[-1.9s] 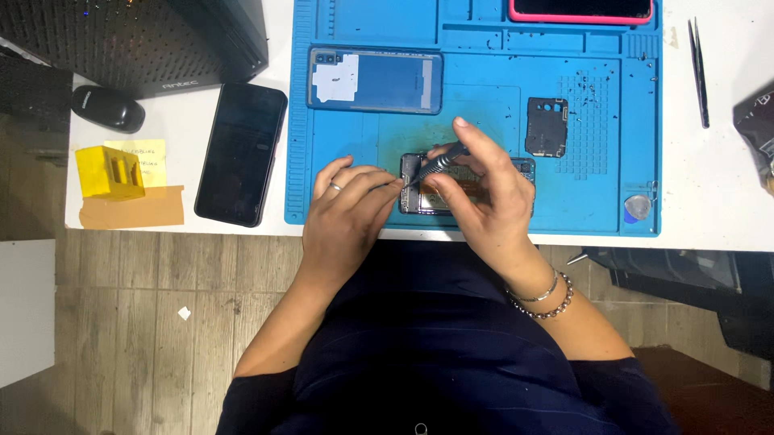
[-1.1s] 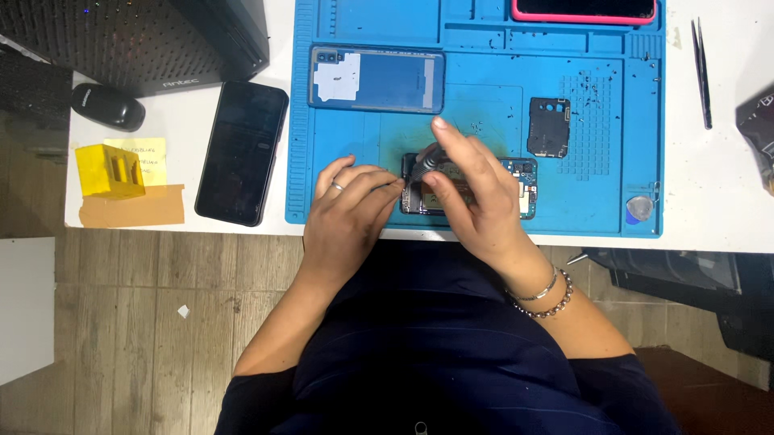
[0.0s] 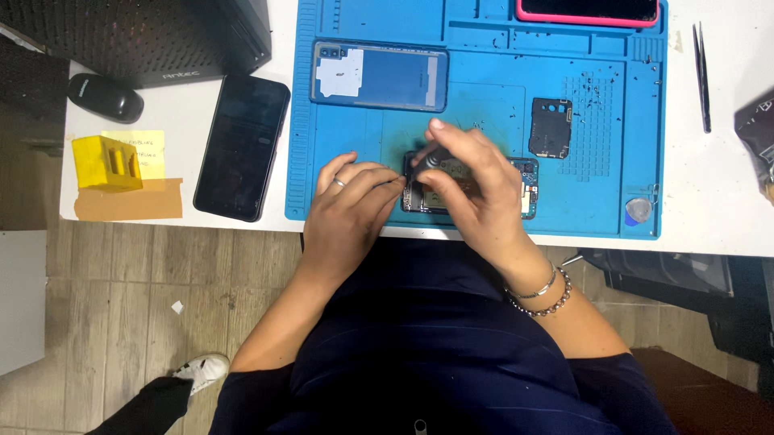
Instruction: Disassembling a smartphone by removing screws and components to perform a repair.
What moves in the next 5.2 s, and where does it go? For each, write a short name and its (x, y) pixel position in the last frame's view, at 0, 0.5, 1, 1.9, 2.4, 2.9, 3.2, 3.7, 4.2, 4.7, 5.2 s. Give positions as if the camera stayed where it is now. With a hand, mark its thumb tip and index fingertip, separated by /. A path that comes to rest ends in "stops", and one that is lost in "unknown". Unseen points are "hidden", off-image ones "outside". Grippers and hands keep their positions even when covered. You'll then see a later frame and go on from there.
dark metal precision screwdriver: (429, 161) (428, 160) (431, 156) (419, 165) (418, 170) (481, 150) (583, 142) (584, 143) (583, 146) (581, 145) (576, 148)
left hand: (398, 191)/(404, 184) (397, 189)/(403, 185) (396, 189)/(402, 185) (396, 190)/(403, 186) (396, 191)/(402, 187) (387, 182)/(392, 162) (372, 176)/(375, 159) (371, 152)/(372, 140) (379, 142)/(377, 145) (409, 178)/(413, 180) (407, 199)/(409, 198)
right hand: (420, 173)/(431, 126) (416, 176)/(427, 128) (431, 167)/(438, 115) (410, 179)/(417, 132) (410, 182)/(408, 142) (470, 158)/(524, 101) (576, 144)/(650, 103) (578, 146)/(644, 99) (579, 147)/(639, 101) (575, 149)/(636, 102) (570, 149)/(631, 101)

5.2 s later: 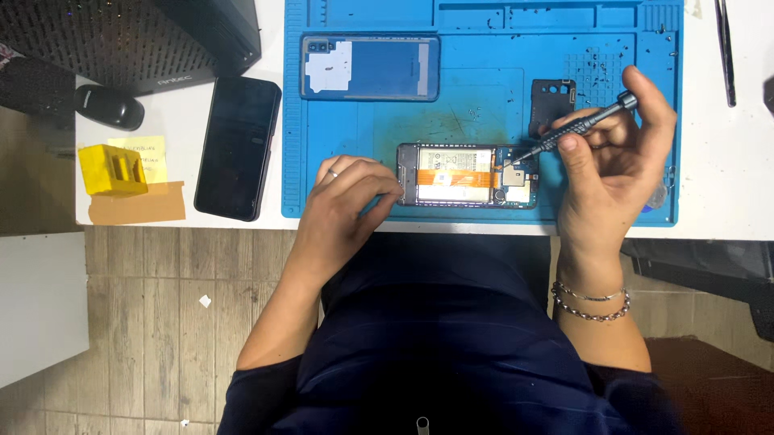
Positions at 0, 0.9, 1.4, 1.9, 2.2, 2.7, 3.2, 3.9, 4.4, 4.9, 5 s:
dark metal precision screwdriver: (572, 130) (573, 130) (569, 130) (443, 163) (430, 168) (428, 166) (402, 192) (404, 193) (403, 195) (424, 173) (423, 172)
left hand: (398, 192)/(399, 192) (398, 201)/(399, 198) (395, 201)/(398, 204) (394, 201)/(394, 196) (395, 199)/(394, 197) (396, 198)/(394, 197) (398, 207)/(391, 204) stops
right hand: (564, 133)/(632, 76) (563, 133)/(631, 75) (561, 131)/(628, 77) (440, 176)/(465, 120) (424, 178)/(445, 126) (423, 176)/(446, 123) (408, 201)/(395, 163) (404, 206)/(398, 175) (403, 207)/(395, 176) (425, 184)/(441, 128) (421, 184)/(438, 127)

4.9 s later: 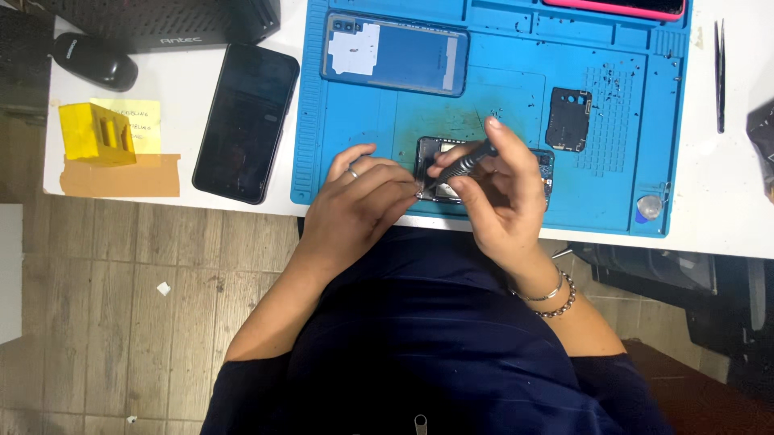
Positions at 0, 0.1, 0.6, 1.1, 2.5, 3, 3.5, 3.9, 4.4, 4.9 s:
dark metal precision screwdriver: (461, 167) (458, 166) (451, 169) (435, 188) (447, 180) (452, 164) (439, 177) (434, 189) (424, 193) (421, 191)
right hand: (457, 178)/(488, 122) (452, 178)/(483, 121) (445, 183)/(471, 127) (437, 202)/(436, 165) (448, 187)/(451, 151) (443, 181)/(465, 122) (432, 193)/(447, 153) (435, 199)/(430, 171) (419, 199)/(409, 186) (418, 201)/(416, 174)

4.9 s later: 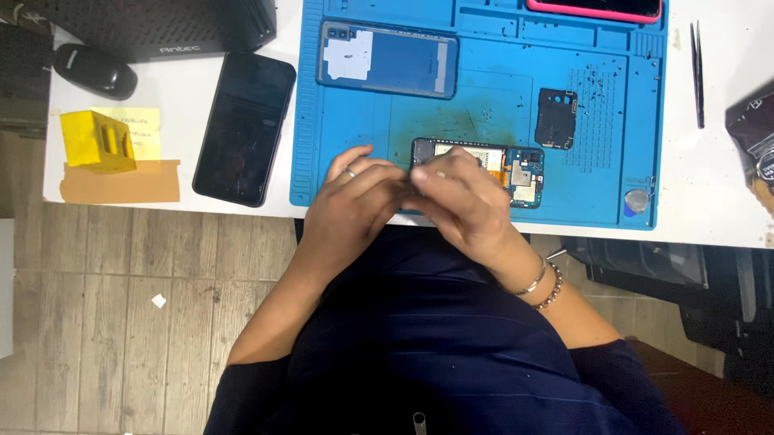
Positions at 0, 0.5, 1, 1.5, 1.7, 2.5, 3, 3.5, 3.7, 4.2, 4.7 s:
dark metal precision screwdriver: (417, 187) (442, 165) (493, 165) (588, 156) stops
left hand: (406, 196)/(406, 194) (406, 197)/(413, 191) (388, 184)/(396, 179) (331, 130)/(332, 118) (356, 138)/(356, 132) (377, 132)/(373, 137) (429, 185)/(433, 186) (426, 187)/(433, 189) (428, 186)/(435, 190) (429, 188)/(435, 185) (432, 192)/(437, 191)
right hand: (415, 198)/(412, 170) (429, 179)/(457, 123) (474, 175)/(539, 125) (576, 158)/(657, 123) (571, 161)/(652, 122) (564, 166)/(632, 121) stops

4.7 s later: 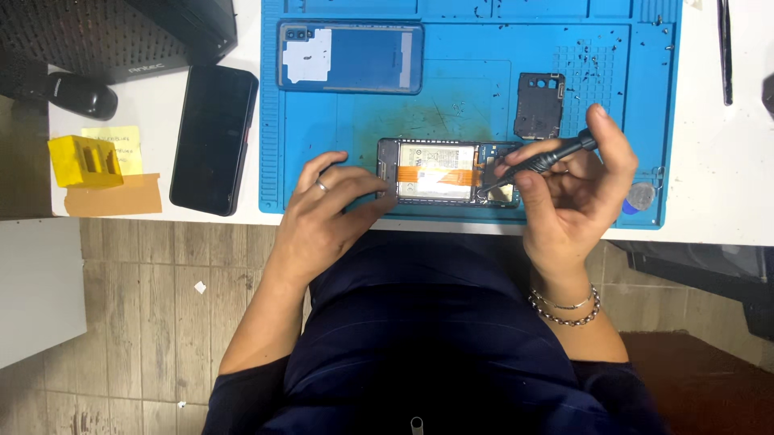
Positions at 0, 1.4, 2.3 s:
dark metal precision screwdriver: (539, 162) (421, 171) (415, 173)
right hand: (522, 168)/(591, 117) (412, 182)/(442, 125) (409, 186)/(435, 132)

